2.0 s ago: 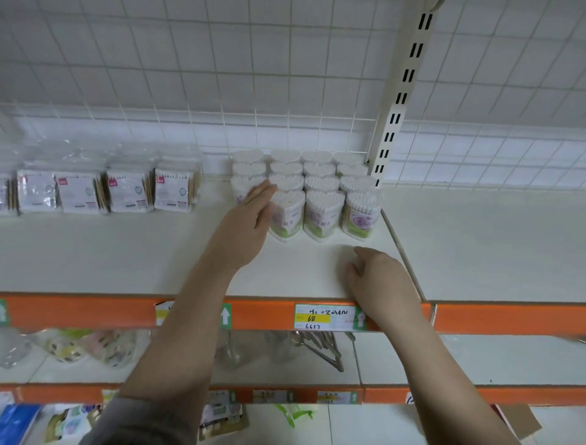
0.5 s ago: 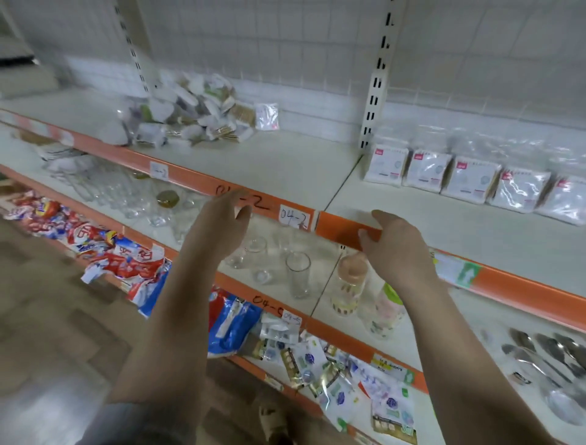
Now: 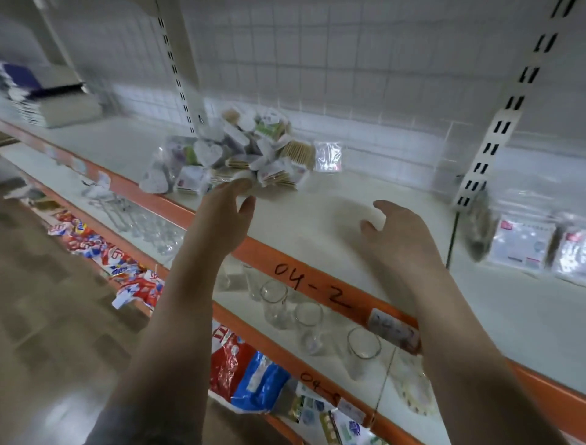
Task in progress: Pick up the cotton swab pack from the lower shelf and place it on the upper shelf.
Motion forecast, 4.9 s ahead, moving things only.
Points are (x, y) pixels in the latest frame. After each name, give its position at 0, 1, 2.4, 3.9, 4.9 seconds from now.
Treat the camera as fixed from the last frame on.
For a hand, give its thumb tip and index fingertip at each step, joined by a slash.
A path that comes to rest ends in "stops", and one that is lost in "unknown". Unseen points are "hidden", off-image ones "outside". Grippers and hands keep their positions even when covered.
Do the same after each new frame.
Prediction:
heart-shaped cotton swab tub: (209, 152) (215, 159) (257, 150) outside outside
flat cotton swab packet with white label: (277, 172) (277, 172) (332, 205) outside outside
left hand: (252, 194)/(250, 175) (216, 176)/(225, 141) (261, 166)/(269, 138) outside outside
right hand: (365, 216)/(375, 193) (275, 187)/(296, 175) (322, 208)/(356, 209) outside outside

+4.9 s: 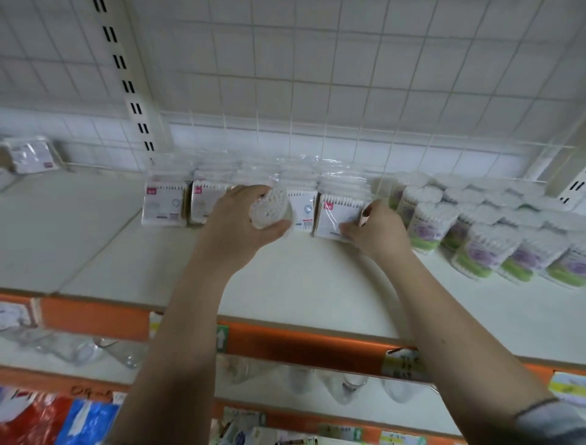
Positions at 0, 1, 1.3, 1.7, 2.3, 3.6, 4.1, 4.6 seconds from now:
heart-shaped cotton swab tub: (270, 208) (404, 248) (509, 281) (466, 279) (435, 247) hidden hidden hidden
left hand: (290, 221)/(269, 191) (357, 212)/(359, 213) (399, 243)/(402, 238) (393, 249)/(395, 244) (378, 244)/(378, 235) outside outside outside
right hand: (344, 223)/(364, 216) (419, 253)/(427, 224) (518, 279)/(519, 244) (465, 280)/(456, 240) (444, 251)/(432, 224) (116, 323)/(135, 285) outside/(10, 226) outside/(21, 149)

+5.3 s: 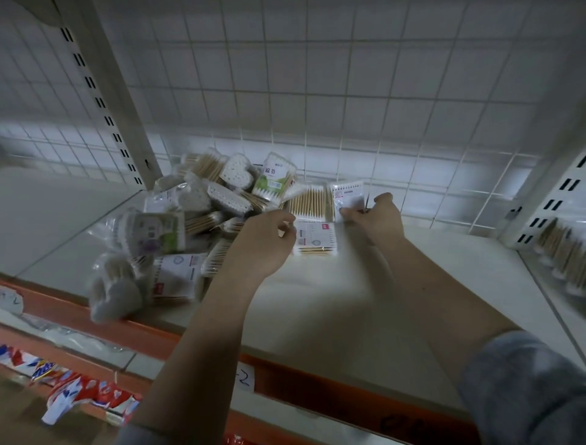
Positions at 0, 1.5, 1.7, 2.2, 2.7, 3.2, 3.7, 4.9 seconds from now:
flat cotton swab packet with white label: (349, 198) (430, 257) (435, 285) (480, 328) outside outside outside outside
flat cotton swab packet with white label: (315, 237) (331, 252) (333, 254) (350, 268) (558, 352) outside outside outside
left hand: (292, 222)/(296, 213) (327, 244)/(332, 233) (331, 250)/(333, 232) (358, 262)/(349, 241) (541, 316)/(524, 296) outside outside outside
right hand: (343, 207)/(373, 205) (452, 227)/(448, 258) (464, 257)/(451, 274) (519, 309)/(496, 317) outside outside outside outside

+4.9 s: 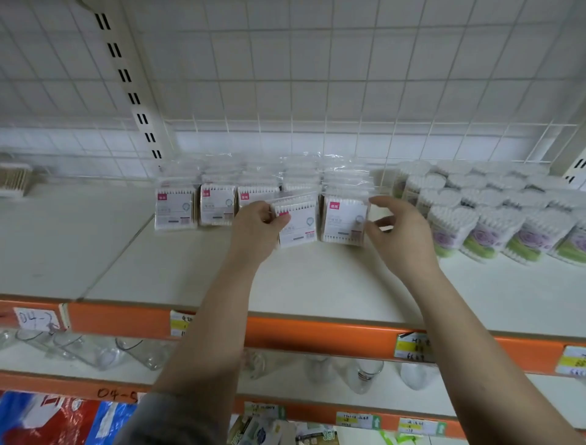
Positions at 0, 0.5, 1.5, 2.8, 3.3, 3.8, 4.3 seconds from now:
left hand: (286, 215)/(275, 226) (291, 202)/(268, 188) (140, 254)/(139, 246) outside outside outside outside
right hand: (367, 220)/(369, 195) (370, 251)/(376, 227) (286, 280)/(289, 249) outside outside outside outside

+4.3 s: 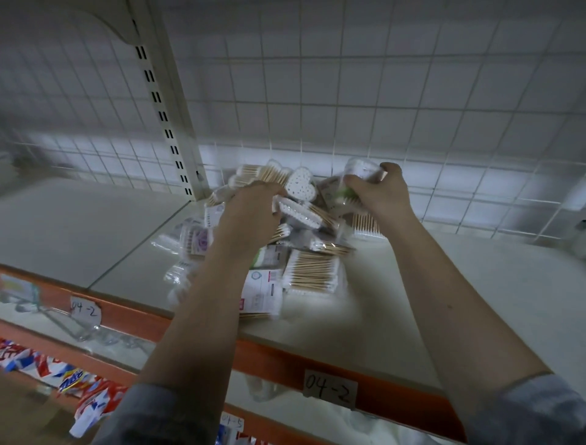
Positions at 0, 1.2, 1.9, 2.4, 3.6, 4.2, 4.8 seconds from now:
flat cotton swab packet with white label: (298, 212) (478, 268) outside outside outside stops
heart-shaped cotton swab tub: (355, 184) outside hidden outside hidden hidden hidden
left hand: (278, 206)/(284, 186) (485, 260)/(482, 246) outside outside outside outside outside
right hand: (350, 174)/(379, 162) outside unknown

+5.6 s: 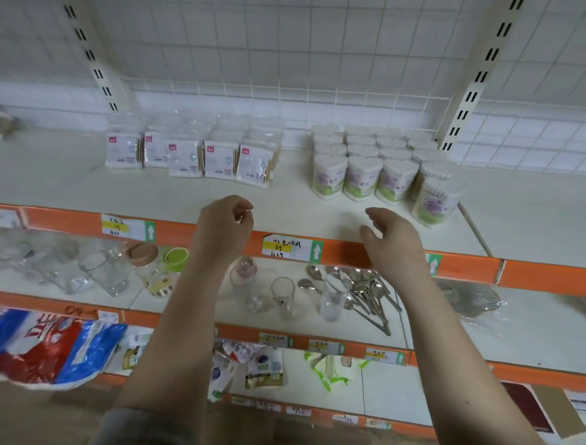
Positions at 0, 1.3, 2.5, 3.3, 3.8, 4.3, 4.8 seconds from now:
clear packet of wooden cotton swabs: outside outside outside outside (12, 124) (5, 136) outside
left hand: (244, 212)/(250, 205) outside outside outside outside outside outside
right hand: (365, 226)/(366, 207) outside/(8, 164) outside outside/(2, 130) (4, 124)/(15, 127) outside/(8, 140) outside

